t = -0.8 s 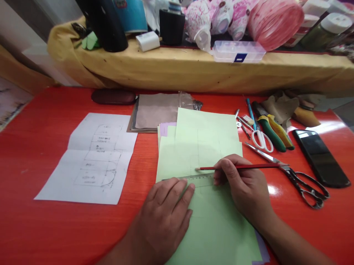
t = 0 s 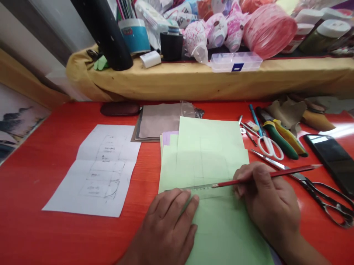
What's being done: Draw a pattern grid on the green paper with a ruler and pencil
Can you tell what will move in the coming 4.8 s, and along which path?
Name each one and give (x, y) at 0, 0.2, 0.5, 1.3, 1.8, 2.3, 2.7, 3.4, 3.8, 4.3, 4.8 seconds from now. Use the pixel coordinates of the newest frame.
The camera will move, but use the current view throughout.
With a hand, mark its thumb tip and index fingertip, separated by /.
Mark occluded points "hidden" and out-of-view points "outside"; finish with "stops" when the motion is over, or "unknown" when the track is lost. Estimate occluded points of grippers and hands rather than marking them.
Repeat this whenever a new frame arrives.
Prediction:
red pencil: (264, 175) (272, 177) (264, 191) (195, 224) (244, 213) (239, 190) (232, 179) (229, 177) stops
clear plastic ruler: (201, 192) (204, 191) (205, 196) (214, 214) (214, 214) (205, 197) (202, 191) (202, 188) stops
left hand: (191, 220)/(198, 200) (189, 218)/(198, 198) (189, 220)/(198, 201) (146, 215)/(153, 203) (188, 228)/(189, 216) (203, 238)/(196, 201) (203, 237)/(198, 197) (203, 236)/(196, 198) (202, 235)/(196, 197) (199, 234)/(195, 196) (199, 233)/(195, 196)
right hand: (255, 162)/(239, 180) (263, 159)/(252, 183) (258, 176)/(247, 204) (216, 243)/(213, 247) (251, 217)/(227, 221) (233, 192)/(218, 185) (223, 187)/(214, 179) (222, 184)/(212, 177) stops

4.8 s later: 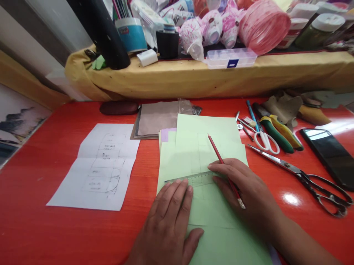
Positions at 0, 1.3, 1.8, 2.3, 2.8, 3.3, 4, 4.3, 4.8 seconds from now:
red pencil: (226, 170) (225, 170) (225, 170) (225, 170) (225, 170) (227, 171) (229, 169) (230, 170) (244, 178)
right hand: (219, 176)/(208, 170) (220, 176)/(208, 171) (220, 176)/(209, 171) (220, 175)/(209, 171) (220, 176)/(208, 172) (220, 176)/(210, 169) (221, 175)/(212, 168) (221, 175)/(213, 169) (229, 174)/(215, 167)

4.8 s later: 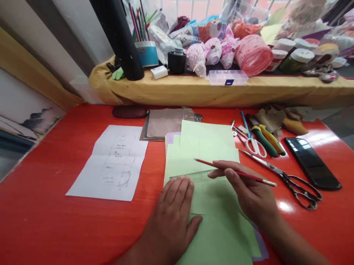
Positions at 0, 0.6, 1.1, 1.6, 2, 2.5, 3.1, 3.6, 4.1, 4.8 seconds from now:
red pencil: (235, 172) (216, 157) (208, 150) (206, 148) (204, 149) (202, 148) (206, 147) (210, 146) (213, 146) (216, 146)
right hand: (224, 169)/(214, 164) (209, 149)/(206, 164) (201, 140)/(199, 156) (199, 139)/(200, 155) (196, 138)/(197, 155) (194, 138)/(196, 155) (197, 137)/(201, 155) (201, 136)/(204, 153) (205, 136)/(207, 153) (209, 136)/(210, 152)

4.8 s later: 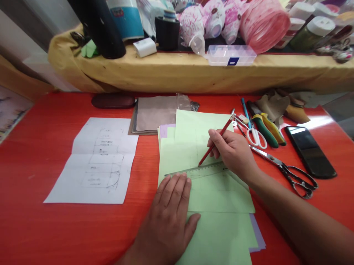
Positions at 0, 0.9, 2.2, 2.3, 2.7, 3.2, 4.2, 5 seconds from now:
red pencil: (216, 141) (220, 144) (233, 169) (233, 170) (252, 162) (257, 160) stops
clear plastic ruler: (196, 172) (195, 172) (198, 183) (198, 183) (202, 182) (207, 179) (211, 176) (211, 174)
left hand: (199, 210)/(192, 181) (198, 210)/(192, 182) (196, 212)/(196, 189) (195, 211)/(196, 189) (197, 213)/(196, 189) (193, 208)/(194, 185) (199, 197)/(193, 173) (195, 193)/(194, 171)
right hand: (208, 129)/(209, 147) (217, 129)/(209, 147) (223, 163)/(215, 169) (222, 163)/(215, 169) (251, 152)/(237, 158) (258, 150)/(239, 155) (258, 151)/(239, 156) (251, 150)/(236, 157)

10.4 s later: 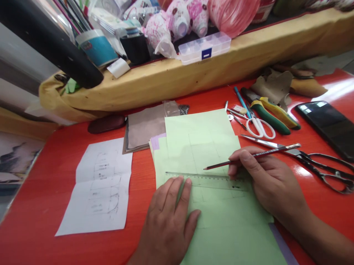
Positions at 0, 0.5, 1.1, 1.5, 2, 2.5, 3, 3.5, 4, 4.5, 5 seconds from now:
red pencil: (252, 157) (252, 157) (251, 157) (251, 158) (251, 157) (251, 158) (250, 157) (227, 162) (206, 159) stops
clear plastic ruler: (206, 181) (206, 181) (206, 182) (206, 183) (206, 182) (206, 182) (204, 183) (200, 185) (197, 182) stops
right hand: (238, 148)/(230, 162) (238, 148)/(230, 161) (239, 149)/(229, 161) (238, 150)/(229, 162) (238, 150)/(230, 162) (237, 150)/(229, 161) (240, 150)/(230, 159) (214, 156)/(210, 164) (192, 156)/(193, 166) stops

